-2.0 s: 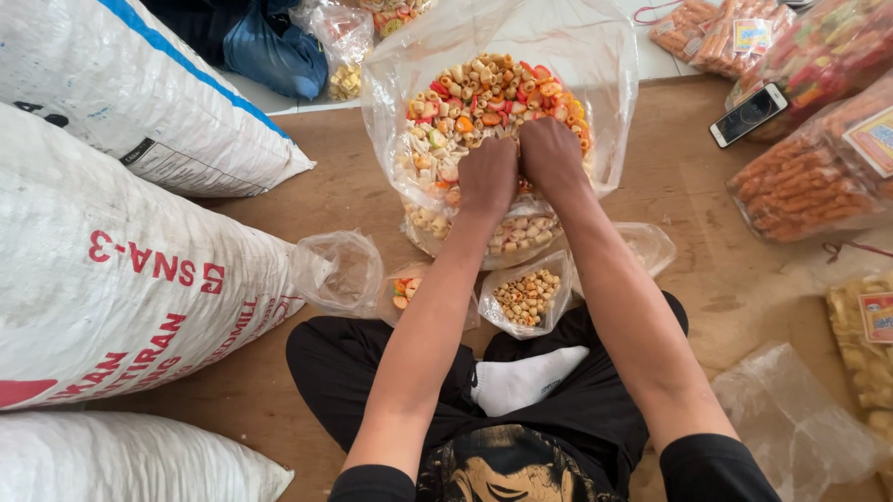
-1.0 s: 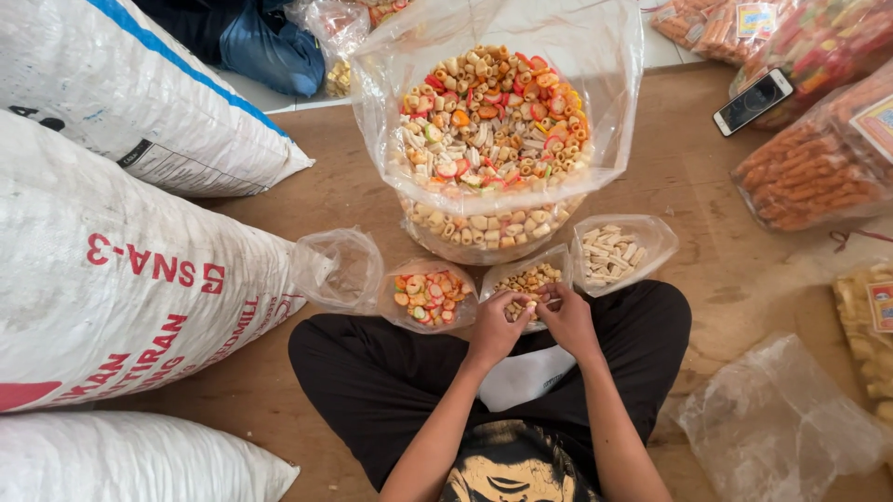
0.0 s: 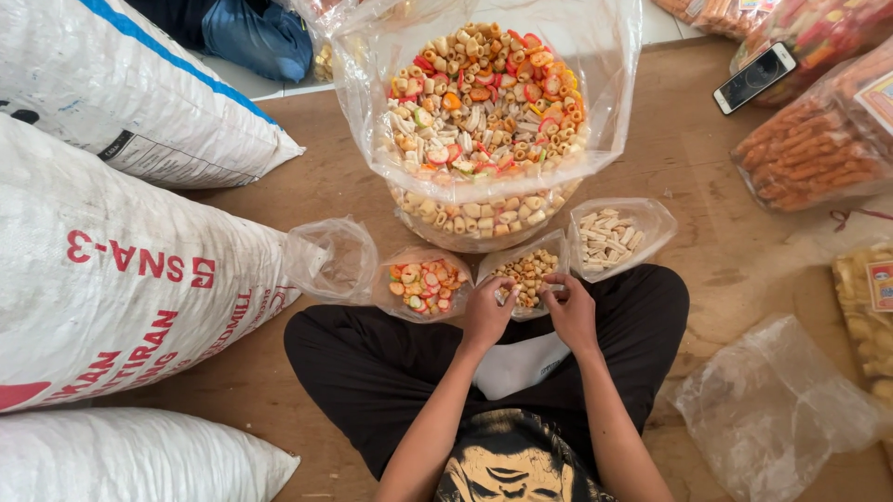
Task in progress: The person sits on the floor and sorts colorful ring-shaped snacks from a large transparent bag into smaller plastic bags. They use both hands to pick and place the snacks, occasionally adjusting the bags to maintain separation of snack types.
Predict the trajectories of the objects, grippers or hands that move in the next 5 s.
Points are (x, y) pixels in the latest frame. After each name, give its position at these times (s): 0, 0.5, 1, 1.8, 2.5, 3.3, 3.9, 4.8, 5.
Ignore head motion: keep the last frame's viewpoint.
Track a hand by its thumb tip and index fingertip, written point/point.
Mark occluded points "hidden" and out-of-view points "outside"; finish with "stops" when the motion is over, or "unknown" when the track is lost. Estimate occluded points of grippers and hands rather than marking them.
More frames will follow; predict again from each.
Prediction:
left hand: (516, 290)/(515, 283) (507, 300)/(510, 287) (506, 301)/(510, 288) (509, 298)/(515, 284) (499, 134)/(507, 128) (467, 105)/(472, 102) (507, 294)/(506, 282) (500, 288)/(504, 269) (498, 294)/(500, 274)
right hand: (545, 292)/(547, 279) (536, 292)/(539, 281) (535, 292)/(539, 281) (535, 286)/(536, 270) (510, 135)/(511, 133) (513, 133)/(517, 135) (525, 186)/(526, 175) (527, 288)/(528, 273) (528, 295)/(528, 281)

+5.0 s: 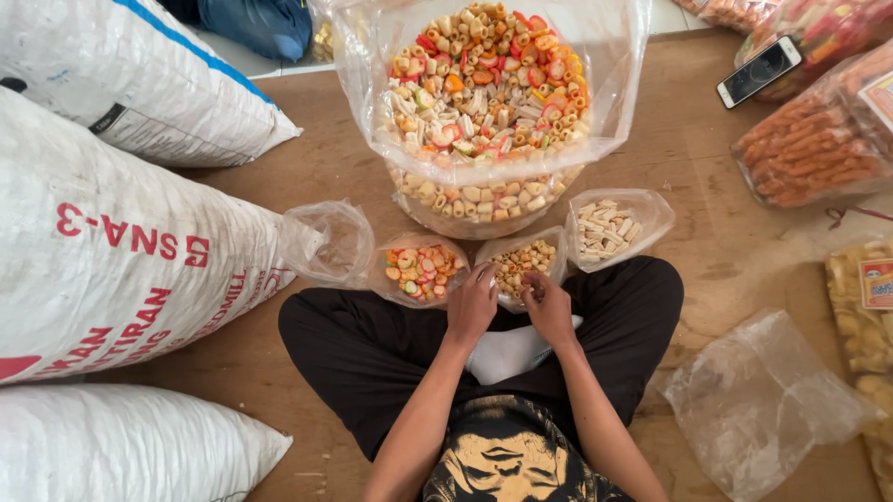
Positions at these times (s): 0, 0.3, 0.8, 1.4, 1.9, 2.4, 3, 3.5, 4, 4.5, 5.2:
beige ring snack: hidden hidden hidden hidden hidden hidden (487, 151) (457, 231) (447, 294) (454, 298) (457, 300)
left hand: (495, 288)/(498, 267) (492, 291)/(494, 269) (493, 295)/(493, 274) (523, 260)/(529, 243) (506, 151)/(516, 143) (485, 169)/(489, 173) (497, 160)/(504, 146) (459, 239)/(460, 217) (445, 300)/(446, 287) (452, 302)/(454, 288) (454, 303)/(455, 290)
right hand: (525, 289)/(525, 275) (524, 290)/(523, 278) (521, 294)/(524, 280) (523, 132)/(516, 133) (542, 157)/(523, 154) (529, 175)/(521, 158) (534, 166)/(527, 153) (498, 178)/(483, 182) (508, 192)/(488, 195) (507, 209)/(501, 199) (507, 180)/(506, 170)

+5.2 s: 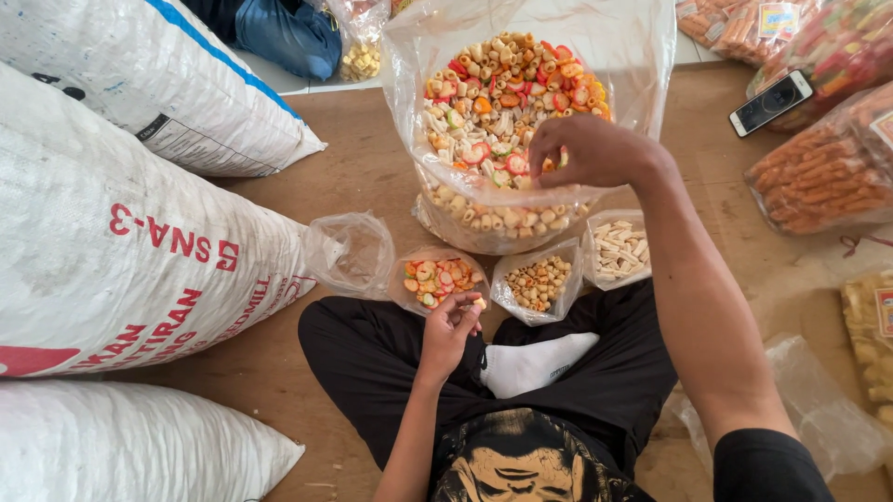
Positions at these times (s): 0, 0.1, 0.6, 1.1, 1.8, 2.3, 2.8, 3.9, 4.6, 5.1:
beige ring snack: (532, 180) (539, 162) (556, 310) hidden hidden hidden hidden hidden hidden hidden
red-edged round cracker: hidden hidden hidden hidden hidden (560, 153) (574, 270) (467, 287) hidden hidden
left hand: (478, 307)/(478, 295) (479, 308)/(481, 295) (529, 306)/(526, 294) (543, 298)/(547, 283) (504, 136)/(516, 131) (502, 132)/(507, 130) (496, 154)/(498, 158) (438, 305)/(438, 301) (458, 288)/(458, 278) (538, 197)/(548, 185)
right hand: (537, 189)/(536, 180) (547, 171)/(547, 161) (559, 316)/(559, 311) (568, 290)/(565, 276) (525, 167)/(527, 155) (555, 167)/(563, 149) (565, 278)/(573, 265) (463, 290)/(464, 278) (491, 305)/(482, 289) (555, 149)/(551, 136)

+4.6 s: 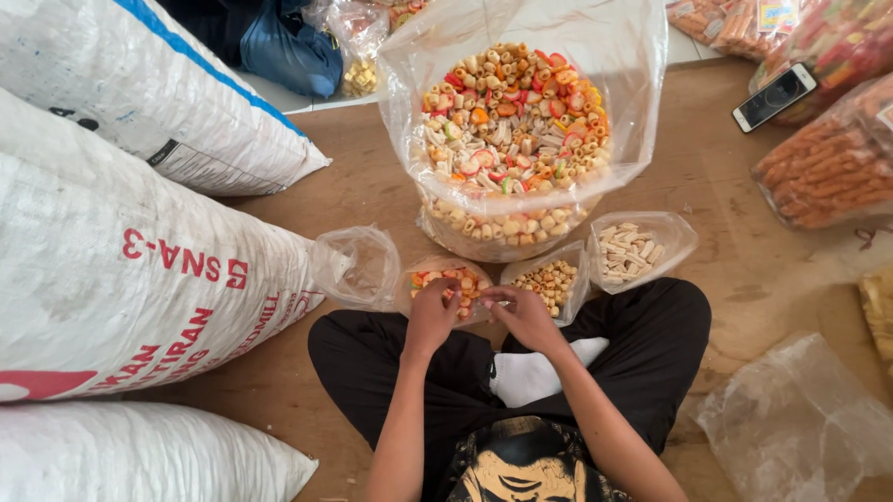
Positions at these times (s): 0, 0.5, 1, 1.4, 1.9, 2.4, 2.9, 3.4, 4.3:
white stick snack: hidden hidden hidden hidden (629, 174) (653, 261) (653, 278) hidden hidden
white stick snack: hidden hidden hidden hidden (539, 104) (659, 266) (628, 264) hidden hidden
left hand: (457, 292)/(458, 283) (526, 198)/(535, 185) (500, 128)/(498, 124) (507, 128)/(505, 134) (535, 115)/(534, 108) (659, 267)/(661, 256) (623, 268)/(622, 258) (617, 293)/(619, 266) (495, 308)/(498, 292)
right hand: (491, 308)/(481, 292) (544, 150)/(540, 137) (547, 140)/(545, 144) (549, 130)/(550, 132) (633, 175)/(632, 170) (633, 268)/(640, 264) (647, 278)/(654, 267) (666, 276)/(672, 266) (650, 274)/(653, 263)

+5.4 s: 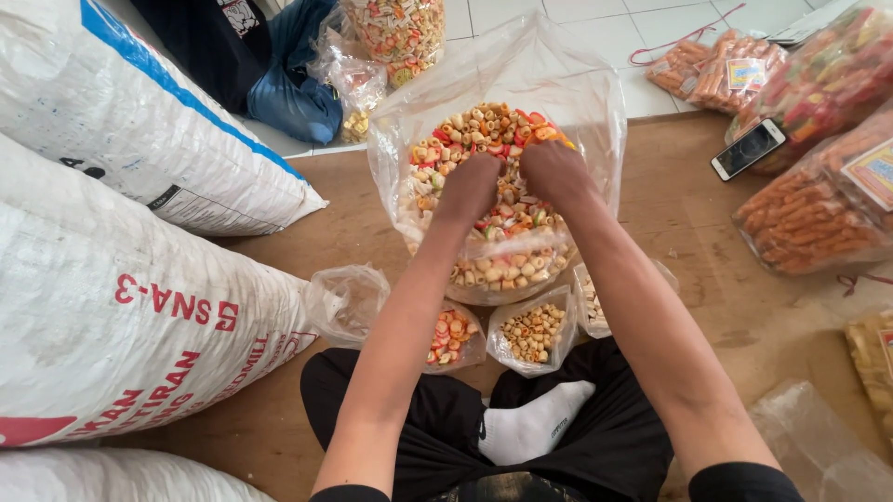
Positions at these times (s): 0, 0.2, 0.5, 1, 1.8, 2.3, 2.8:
white stick snack: hidden hidden hidden hidden (565, 215) (584, 345) hidden
white stick snack: hidden hidden hidden hidden (609, 246) (624, 324) hidden
left hand: (487, 193)/(500, 183) (494, 199)/(494, 192) (502, 184)/(500, 179) (516, 172)/(521, 170) (547, 235)/(551, 217) (579, 348)/(579, 339) (583, 336)/(589, 329)
right hand: (532, 178)/(530, 174) (518, 178)/(520, 179) (515, 185)/(523, 185) (525, 165)/(535, 167) (616, 247)/(624, 233) (613, 318)/(618, 309) (613, 329)/(618, 321)

